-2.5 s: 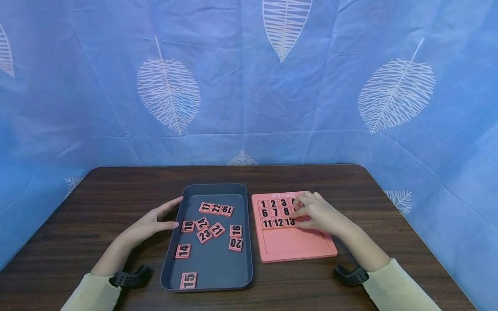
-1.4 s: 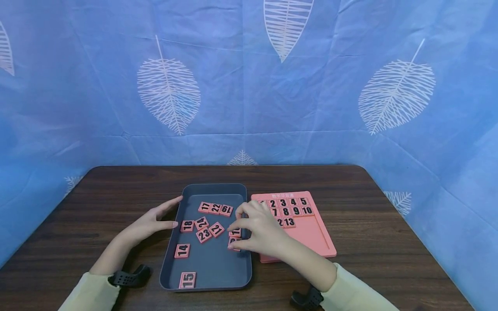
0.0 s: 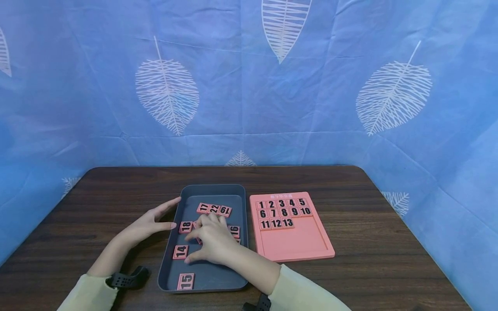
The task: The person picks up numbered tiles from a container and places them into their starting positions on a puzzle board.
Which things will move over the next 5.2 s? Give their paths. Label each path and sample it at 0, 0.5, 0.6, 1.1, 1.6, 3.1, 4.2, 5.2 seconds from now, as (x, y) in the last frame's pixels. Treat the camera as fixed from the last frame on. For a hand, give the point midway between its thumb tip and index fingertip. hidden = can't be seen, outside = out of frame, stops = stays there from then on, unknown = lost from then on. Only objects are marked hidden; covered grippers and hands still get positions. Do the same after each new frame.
pink tile number 14: (181, 251) (181, 251) (179, 252) (182, 252) (181, 257) (273, 225) (298, 222) hidden
right hand: (190, 252) (187, 255) (187, 255) (188, 254) (187, 257) (281, 227) (305, 222) (272, 221)

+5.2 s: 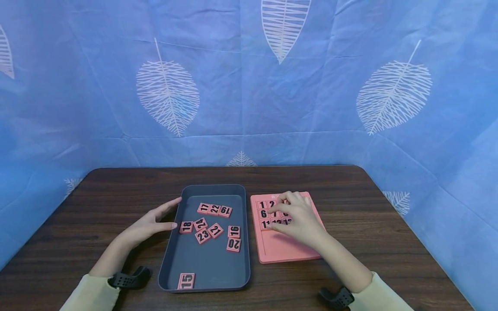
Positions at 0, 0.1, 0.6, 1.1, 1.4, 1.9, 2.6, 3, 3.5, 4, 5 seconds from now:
pink tile number 15: (186, 281) (186, 281) (186, 281) (186, 281) (186, 281) (188, 282) (220, 250) (256, 233) (299, 222) (311, 220) hidden
right hand: (273, 221) (266, 223) (239, 231) (217, 252) (202, 270) (193, 281) (226, 251) (264, 237) (304, 224) (318, 221) (293, 218)

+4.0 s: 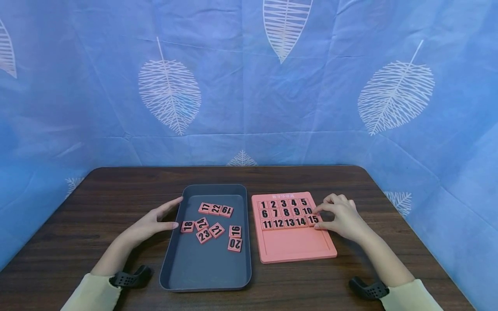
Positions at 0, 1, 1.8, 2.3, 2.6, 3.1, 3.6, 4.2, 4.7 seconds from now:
pink tile number 16: (236, 231) (236, 231) (235, 230) (235, 230) (237, 222) (264, 223) (270, 233) stops
right hand: (319, 220) (294, 218) (241, 230) (242, 234) (244, 227) (270, 228) (279, 240) (277, 242) (276, 235)

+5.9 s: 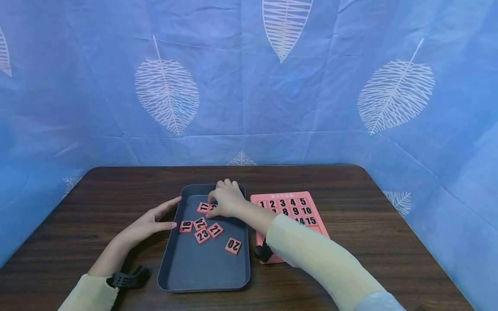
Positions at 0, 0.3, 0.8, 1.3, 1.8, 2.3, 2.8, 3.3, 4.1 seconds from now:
pink tile number 17: (203, 207) (203, 207) (202, 208) (202, 208) (224, 207) (269, 225) (281, 234) stops
right hand: (213, 210) (211, 211) (208, 209) (209, 208) (232, 209) (277, 227) (290, 235) (287, 234) (286, 236)

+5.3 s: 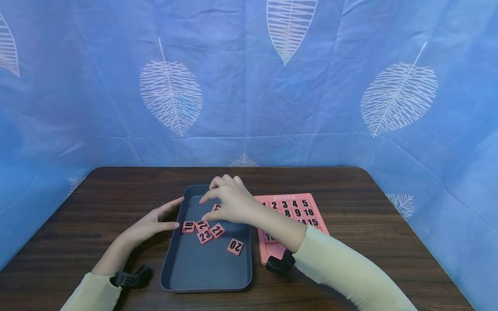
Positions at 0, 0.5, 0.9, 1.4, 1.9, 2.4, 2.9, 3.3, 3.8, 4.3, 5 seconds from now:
pink tile number 18: (188, 227) (188, 227) (188, 227) (189, 226) (194, 211) (229, 203) (271, 215) (292, 227) (295, 235) (294, 235) hidden
right hand: (207, 213) (195, 215) (194, 225) (196, 229) (202, 217) (236, 210) (278, 222) (298, 234) (304, 241) (303, 237) (252, 218)

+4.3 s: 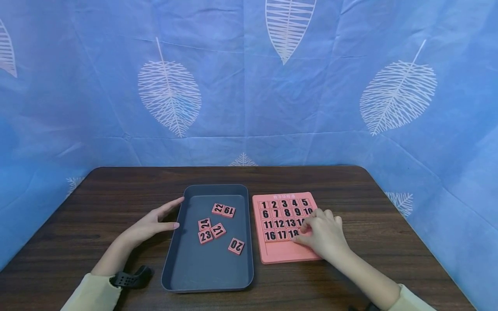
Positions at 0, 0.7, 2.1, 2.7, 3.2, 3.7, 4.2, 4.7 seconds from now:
pink tile number 19: (229, 211) (229, 211) (228, 210) (225, 222) (230, 217) (257, 214) (294, 225) (307, 231)
right hand: (303, 236) (252, 218) (234, 211) (234, 223) (240, 220) (267, 219) (301, 232) (315, 239)

